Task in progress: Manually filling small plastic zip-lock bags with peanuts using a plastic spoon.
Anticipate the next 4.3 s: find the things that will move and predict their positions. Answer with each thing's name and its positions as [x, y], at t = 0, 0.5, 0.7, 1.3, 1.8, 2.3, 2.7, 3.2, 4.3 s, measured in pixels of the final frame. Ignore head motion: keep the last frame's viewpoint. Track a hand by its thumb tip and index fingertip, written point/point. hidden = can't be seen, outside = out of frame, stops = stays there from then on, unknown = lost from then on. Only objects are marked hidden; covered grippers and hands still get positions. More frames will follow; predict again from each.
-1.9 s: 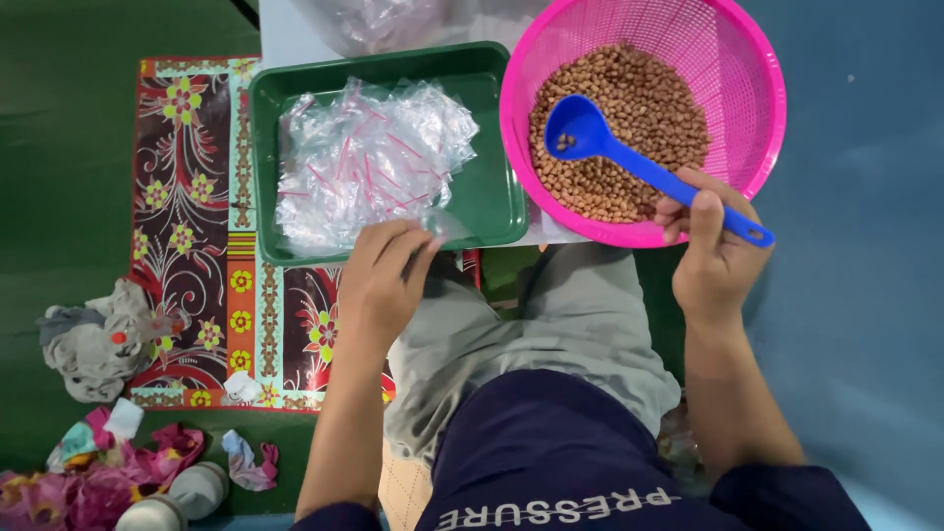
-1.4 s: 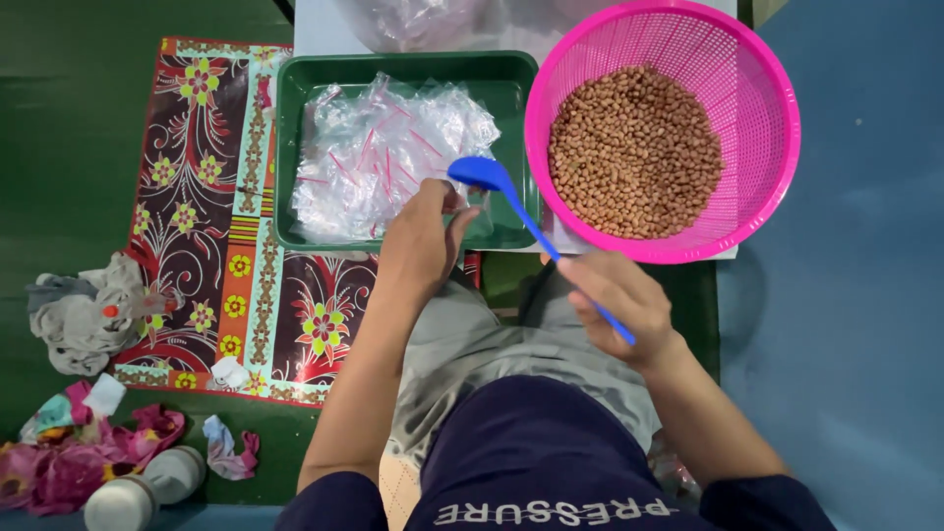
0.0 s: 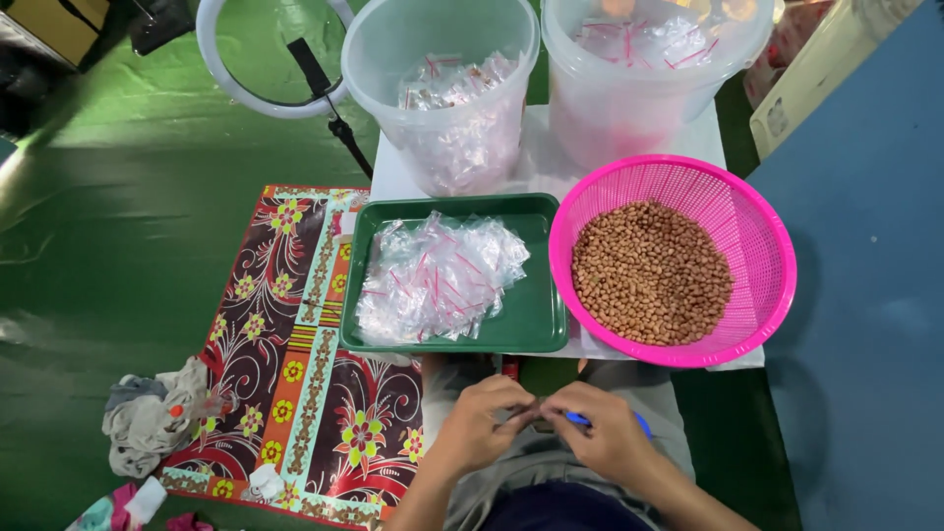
blue plastic spoon: [597, 422] [610, 393] [605, 397] [615, 408] [602, 412] [597, 397] [582, 407] [583, 405] [614, 419]
small clear zip-lock bag: [537, 417] [394, 338] [135, 403] hidden hidden hidden hidden hidden hidden
small clear zip-lock bag: hidden hidden hidden hidden hidden [485, 294] [523, 403] [520, 389] [540, 423]
left hand: [531, 418]/[531, 407] [409, 332]/[406, 324] [181, 413]/[164, 431] [464, 259]/[459, 244] [482, 268]/[480, 262] [483, 298]/[490, 291] [526, 429]/[532, 382] [503, 399]/[505, 385] [516, 446]/[533, 424]
right hand: [551, 421]/[547, 412] [570, 402]/[570, 382] [573, 402]/[572, 392] [576, 406]/[577, 397] [569, 414]/[570, 405] [550, 405]/[561, 362] [550, 421]/[545, 413] [543, 417]/[555, 412] [555, 419]/[571, 421]

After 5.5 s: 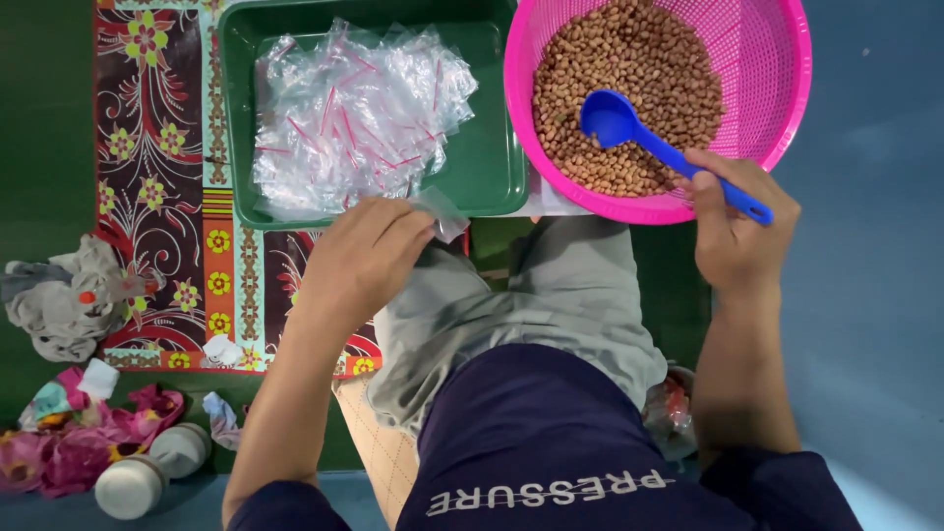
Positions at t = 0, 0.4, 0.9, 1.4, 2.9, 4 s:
blue plastic spoon: [664, 152] [664, 153] [666, 154] [652, 154] [560, 280] [578, 279]
small clear zip-lock bag: [440, 214] [444, 182] [446, 183] [444, 184] [495, 287] [436, 228]
left hand: [424, 229]/[428, 215] [432, 193]/[427, 182] [440, 196]/[434, 184] [440, 195]/[435, 187] [486, 308]/[492, 282] [414, 239]/[400, 210]
right hand: [700, 178]/[695, 154] [710, 167]/[700, 153] [719, 168]/[705, 156] [698, 169]/[688, 157] [517, 293]/[508, 269] [527, 283]/[532, 238]

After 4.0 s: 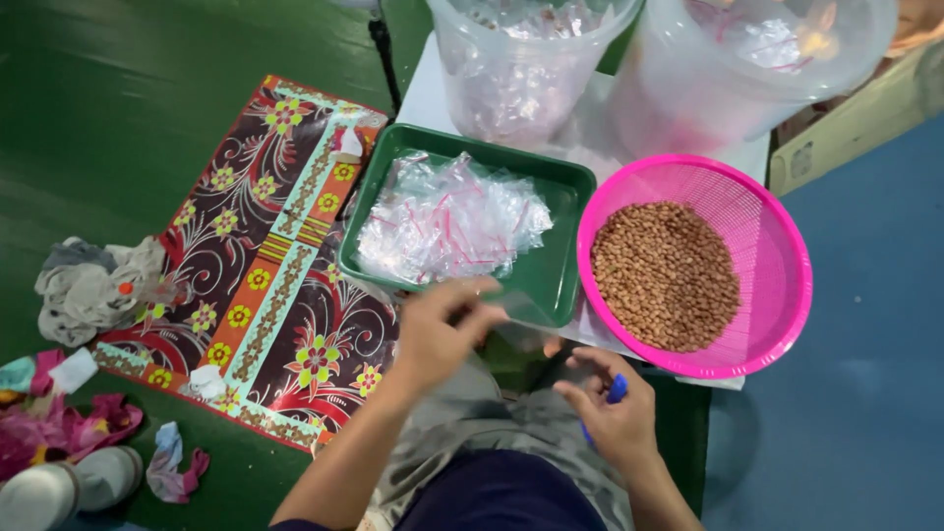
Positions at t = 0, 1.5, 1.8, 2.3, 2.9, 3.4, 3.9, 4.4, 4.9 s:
blue plastic spoon: [608, 403] [582, 393] [583, 391] [578, 390] [584, 426] [602, 412] [592, 412] [584, 392] [561, 396]
small clear zip-lock bag: hidden hidden hidden hidden [550, 382] [528, 365] [538, 370] [536, 381] [532, 408]
left hand: [496, 316]/[493, 291] [498, 248]/[495, 233] [500, 236]/[500, 233] [521, 239]/[519, 235] [545, 384]/[555, 364] [499, 365]/[495, 356] [534, 395]/[531, 384] [520, 390]/[524, 386] [507, 413]/[525, 402]
right hand: [562, 391]/[578, 355] [544, 391]/[547, 381] [549, 393]/[553, 383] [544, 393]/[547, 380] [536, 401]/[544, 380] [554, 387]/[587, 358] [542, 398]/[545, 383] [551, 394]/[552, 389] [545, 410]/[542, 404]

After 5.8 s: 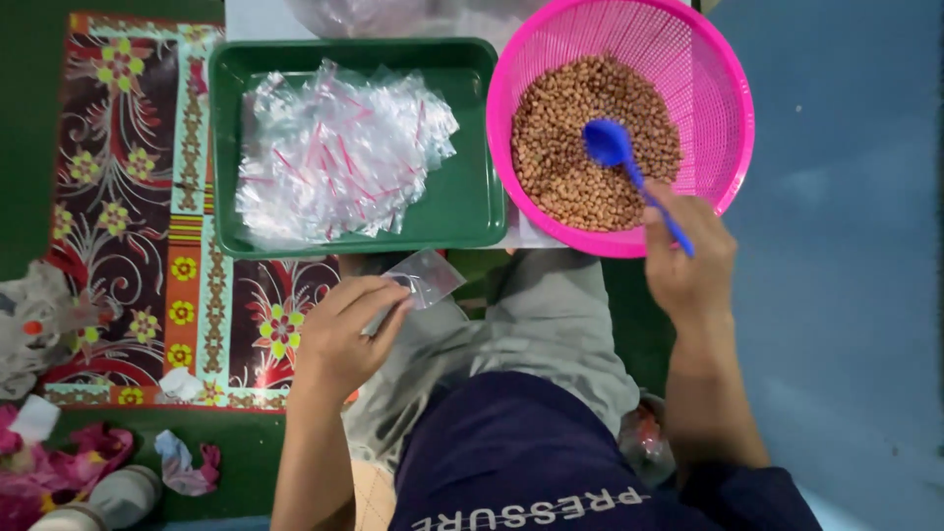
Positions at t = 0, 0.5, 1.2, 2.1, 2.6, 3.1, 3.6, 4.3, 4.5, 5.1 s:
blue plastic spoon: [637, 180] [635, 191] [527, 219] [546, 295] [537, 308] [572, 293] [536, 313] [522, 317] [527, 313] [529, 312]
small clear zip-lock bag: [425, 279] [424, 270] [445, 206] [482, 312] [489, 318] [302, 242] hidden hidden hidden hidden
left hand: [407, 298]/[409, 292] [406, 287]/[401, 279] [449, 209]/[425, 195] [469, 306]/[482, 284] [479, 307]/[488, 301] [342, 238]/[331, 243] outside [423, 172]/[400, 149] [405, 164]/[401, 156] [358, 131]/[352, 134]
right hand: [650, 210]/[645, 191] [706, 204]/[671, 190] [576, 270]/[564, 239] [496, 303]/[495, 289] [494, 306]/[494, 301] [507, 299]/[513, 280] [498, 324]/[498, 315] [489, 325]/[488, 315] [494, 323]/[493, 313] [499, 325]/[498, 314]

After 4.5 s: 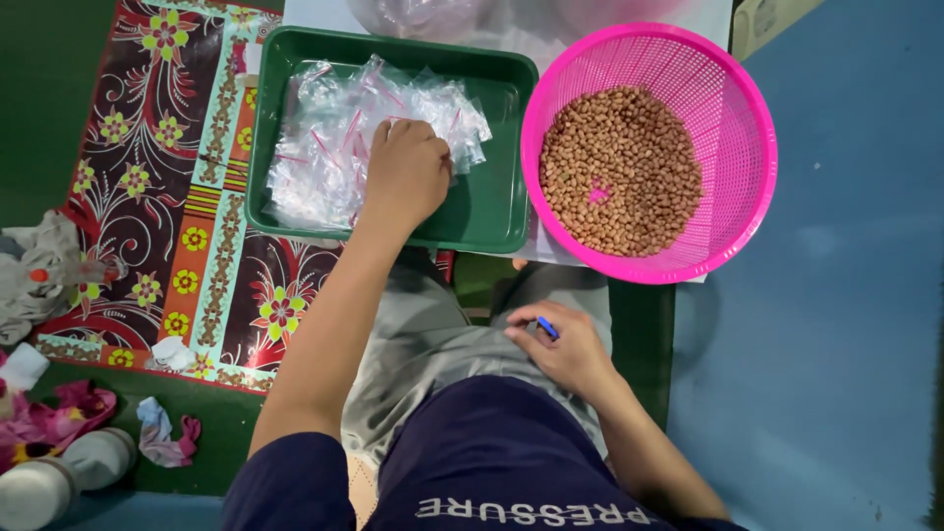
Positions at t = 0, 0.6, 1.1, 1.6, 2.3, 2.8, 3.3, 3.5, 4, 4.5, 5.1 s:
blue plastic spoon: [544, 327] [547, 326] [549, 319] [538, 322] [557, 341] [568, 337] [618, 318] [697, 213] [645, 207] [663, 199] [658, 199]
small clear zip-lock bag: hidden [431, 126] [488, 234] [497, 315] [498, 290] [505, 301] [475, 303] [464, 277] [463, 279] [455, 263] [437, 223]
left hand: [447, 164]/[443, 155] [415, 125]/[409, 126] [432, 214]/[436, 223] [494, 317]/[500, 295] [499, 326]/[495, 314] [482, 326]/[491, 327] [460, 310]/[459, 307] [449, 285]/[450, 273] [451, 282]/[456, 281] [445, 269]/[445, 262] [431, 231]/[426, 229]
right hand: [510, 332]/[511, 322] [515, 334]/[515, 324] [512, 286]/[527, 254] [500, 317]/[498, 307] [498, 320]/[509, 309] [516, 322]/[524, 327] [688, 285]/[633, 281] [748, 251]/[727, 227] [661, 225]/[660, 209] [685, 226]/[683, 207] [688, 226]/[680, 207]

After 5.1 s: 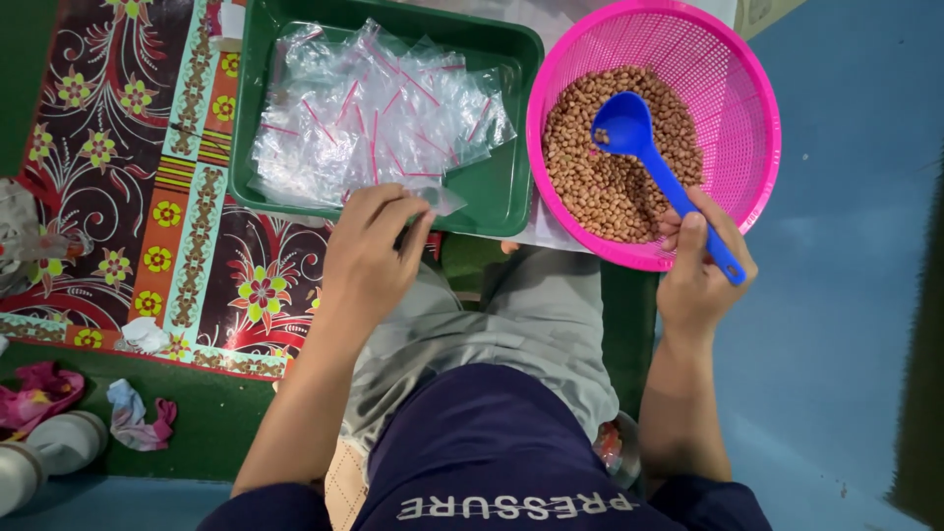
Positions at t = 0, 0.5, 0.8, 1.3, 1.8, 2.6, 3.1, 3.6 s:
blue plastic spoon: [667, 181] [559, 216] [567, 222] [565, 291] [547, 300] [547, 300] [558, 292] [565, 283]
small clear zip-lock bag: [437, 201] [472, 180] [470, 169] [510, 297] [500, 304] [502, 304] [505, 305] outside
left hand: [430, 209]/[424, 206] [469, 188]/[450, 172] [470, 187]/[451, 168] [495, 306]/[511, 281] [491, 300]/[495, 288] [491, 299]/[493, 288] [497, 297]/[501, 290] outside
right hand: [698, 210]/[689, 190] [583, 264]/[582, 241] [588, 293]/[587, 266] [525, 300]/[523, 274] [515, 303]/[513, 295] [518, 300]/[516, 292] [519, 297]/[517, 287] [529, 293]/[528, 281]

